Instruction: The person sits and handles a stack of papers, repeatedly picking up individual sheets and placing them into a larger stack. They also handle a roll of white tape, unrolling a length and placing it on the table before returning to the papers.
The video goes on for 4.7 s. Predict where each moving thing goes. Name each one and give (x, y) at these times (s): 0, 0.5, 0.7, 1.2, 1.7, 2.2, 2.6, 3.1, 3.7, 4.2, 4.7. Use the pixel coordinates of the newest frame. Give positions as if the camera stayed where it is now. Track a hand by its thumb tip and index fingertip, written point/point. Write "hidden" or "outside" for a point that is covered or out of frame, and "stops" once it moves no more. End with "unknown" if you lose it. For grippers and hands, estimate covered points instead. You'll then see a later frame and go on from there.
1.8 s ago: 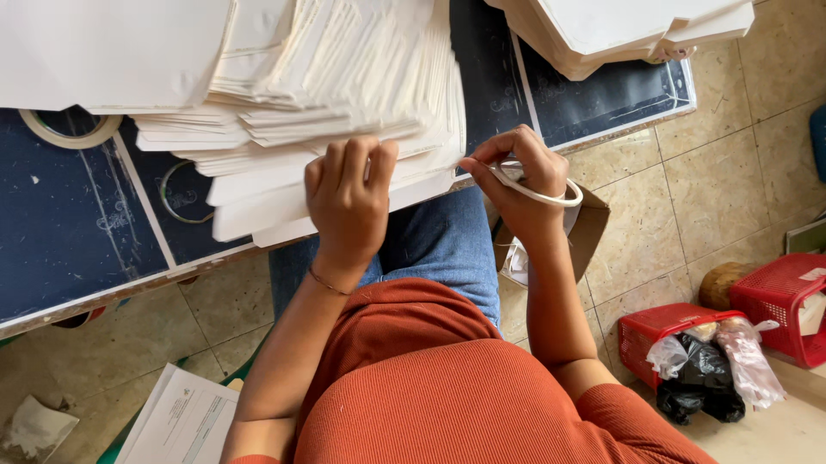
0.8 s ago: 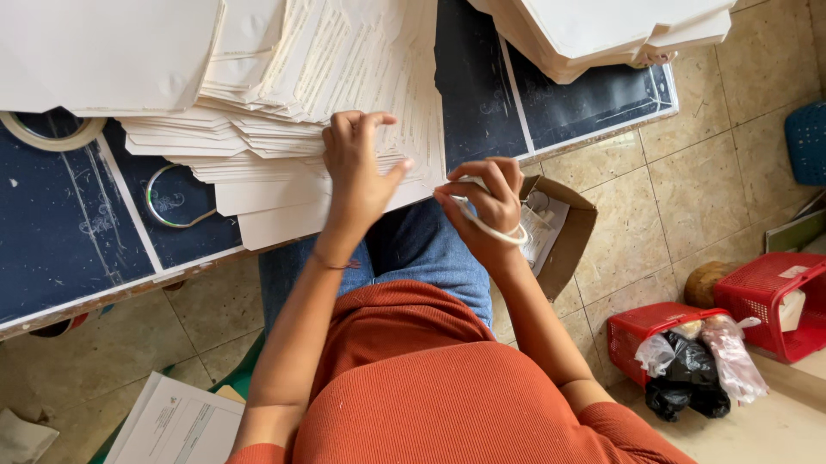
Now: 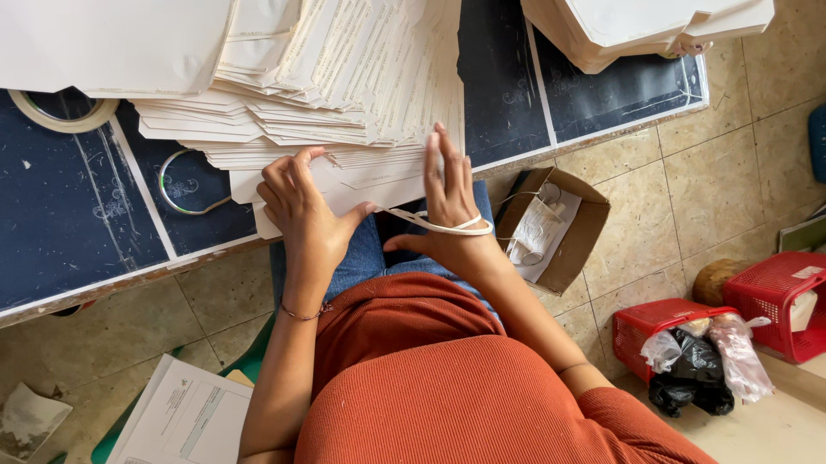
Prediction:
thin white tape roll: (452, 224) (498, 202) (488, 205) (518, 183) (520, 182) (525, 183) (524, 189) (497, 153) (463, 77) (513, 95) (495, 108)
left hand: (373, 219)/(322, 158) (372, 220)/(321, 160) (372, 221)/(320, 161) (373, 217)/(323, 159) (371, 218)/(326, 161) (373, 220)/(330, 166) (497, 210)/(496, 183) (471, 165)/(466, 165) (453, 99)/(440, 102) (490, 123)/(480, 116) (422, 200)/(406, 154)
right hand: (381, 264)/(431, 143) (418, 250)/(435, 167) (522, 248)/(460, 179) (459, 189)/(475, 187) (459, 188)/(469, 184) (561, 212)/(501, 121) (572, 203)/(476, 125) (485, 181)/(464, 136) (533, 211)/(494, 213) (486, 159)/(482, 128) (462, 146)/(456, 150)

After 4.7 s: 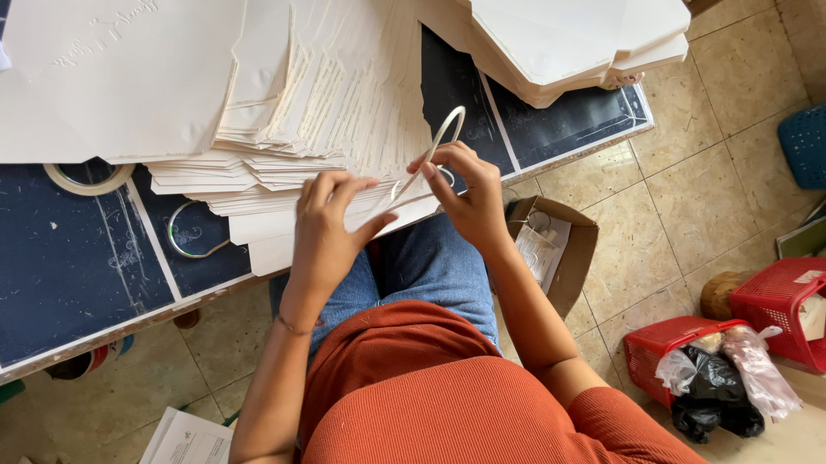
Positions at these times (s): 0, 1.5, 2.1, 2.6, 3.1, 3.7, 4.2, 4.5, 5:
thin white tape roll: (444, 139) (488, 142) (487, 158) (490, 157) (471, 135) (533, 111) (513, 149) (506, 146) (500, 165)
left hand: (395, 224)/(377, 185) (367, 240)/(361, 241) (438, 193)/(422, 161) (465, 167)/(459, 163) (437, 165)/(435, 131) (386, 235)/(379, 231) (371, 244)/(367, 240) (377, 239)/(368, 240) (374, 233)/(362, 240)
right hand: (420, 172)/(416, 177) (498, 141)/(488, 138) (499, 164)/(502, 149) (543, 169)/(513, 131) (501, 166)/(494, 161) (577, 119)/(561, 129) (565, 123)/(546, 163) (493, 144)/(511, 125) (389, 244)/(411, 244)

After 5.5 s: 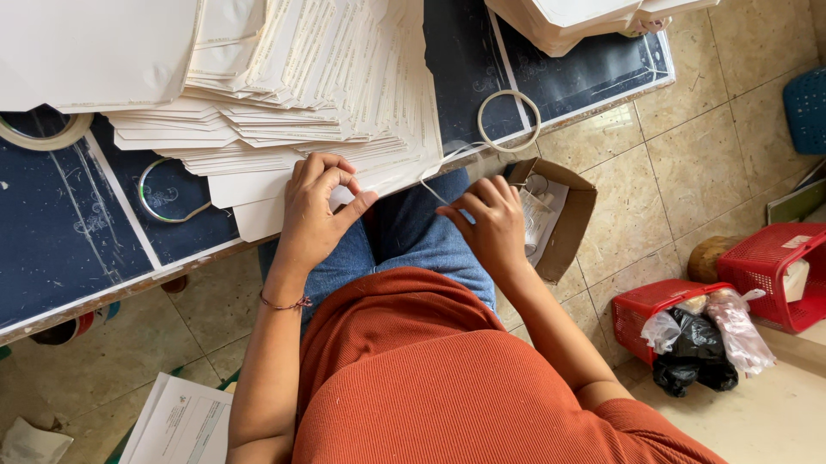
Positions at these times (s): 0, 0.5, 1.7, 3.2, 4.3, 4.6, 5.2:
thin white tape roll: (508, 121) (508, 121) (508, 121) (508, 121) (508, 121) (501, 123) (471, 87)
left hand: (377, 201)/(355, 203) (374, 201)/(353, 204) (371, 196)/(357, 202) (358, 210)/(339, 185) (380, 194)/(361, 175) (490, 116)/(452, 83) (443, 77)/(443, 76)
right hand: (439, 213)/(460, 216) (509, 180)/(526, 187) (361, 194)/(383, 199) (411, 191)/(424, 189) (434, 217)/(444, 187) (467, 212)/(451, 201) (507, 236)/(498, 214)

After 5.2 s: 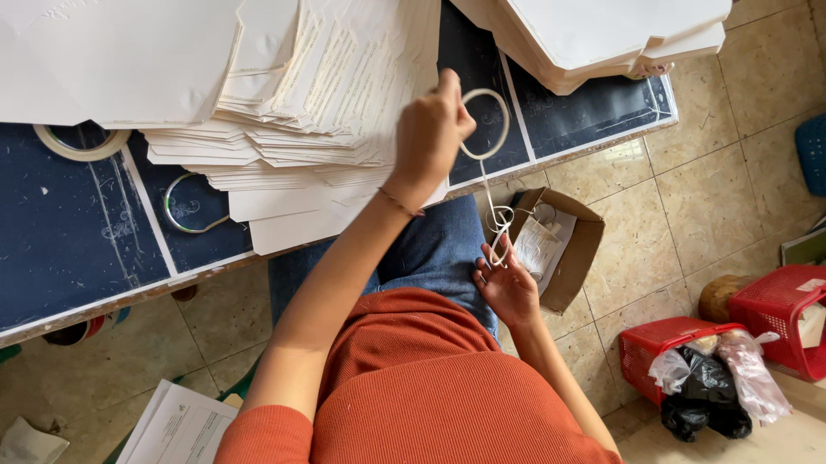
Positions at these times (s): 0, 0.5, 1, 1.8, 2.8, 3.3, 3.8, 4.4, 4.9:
thin white tape roll: (480, 124) (373, 126) (383, 202) (415, 126) (434, 167) (383, 192) (382, 210) (437, 179) (381, 198)
left hand: (455, 113)/(455, 112) (362, 119)/(362, 110) (372, 225)/(342, 136) (395, 202)/(395, 200) (383, 231)/(391, 225) (243, 192)/(279, 189) (316, 248)/(338, 232) (285, 215)/(295, 178) (361, 198)/(366, 194)
right hand: (511, 264)/(504, 242) (536, 213)/(533, 209) (428, 212)/(426, 216) (455, 136)/(448, 140) (428, 172)/(414, 167) (407, 222)/(398, 220) (450, 274)/(393, 214) (491, 215)/(471, 202) (513, 176)/(463, 178)

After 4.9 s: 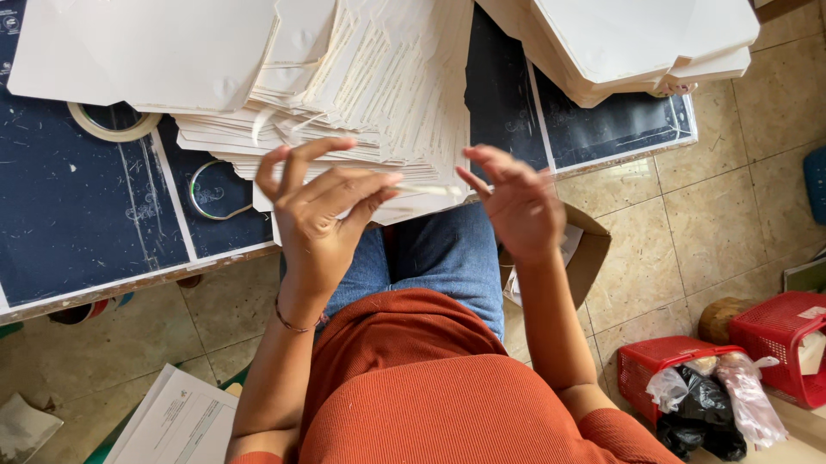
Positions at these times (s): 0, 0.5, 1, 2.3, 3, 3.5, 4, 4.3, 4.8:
thin white tape roll: (426, 189) (437, 142) (436, 150) (265, 46) (459, 155) (414, 96) (270, 64) (232, 89) (390, 172)
left hand: (397, 190)/(403, 186) (346, 206)/(327, 172) (346, 171)/(339, 139) (220, 73)/(211, 67) (470, 139)/(465, 121) (395, 104)/(392, 100) (211, 56)/(217, 68) (195, 90)/(196, 98) (390, 195)/(386, 189)
right hand: (544, 179)/(496, 178) (468, 156)/(470, 158) (484, 145)/(473, 149) (517, 119)/(517, 111) (492, 103)/(492, 104) (537, 129)/(540, 125) (626, 88)/(630, 88) (702, 93)/(706, 98) (395, 209)/(404, 175)

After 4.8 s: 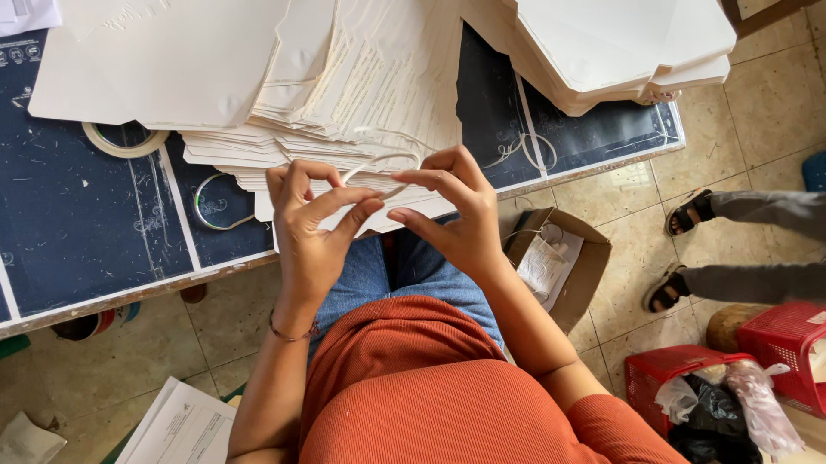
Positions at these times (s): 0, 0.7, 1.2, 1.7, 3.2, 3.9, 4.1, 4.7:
thin white tape roll: (381, 179) (470, 152) (526, 153) (543, 137) (564, 135) (555, 151) (555, 151) (571, 160)
thin green and white tape ring: (226, 200) (226, 200) (226, 200) (226, 200) (215, 210) (211, 221) stops
left hand: (382, 202)/(379, 197) (454, 168)/(455, 136) (501, 160)/(494, 133) (499, 179)/(493, 134) (227, 240)/(227, 239) (520, 181)/(533, 162) (532, 174)/(531, 165) (517, 156)/(514, 141)
right hand: (387, 215)/(395, 183) (498, 150)/(492, 143) (552, 154)/(554, 162) (569, 140)/(586, 148) (535, 177)/(548, 158) (520, 179)/(529, 174) (523, 180)/(532, 174) (602, 181)/(598, 189)

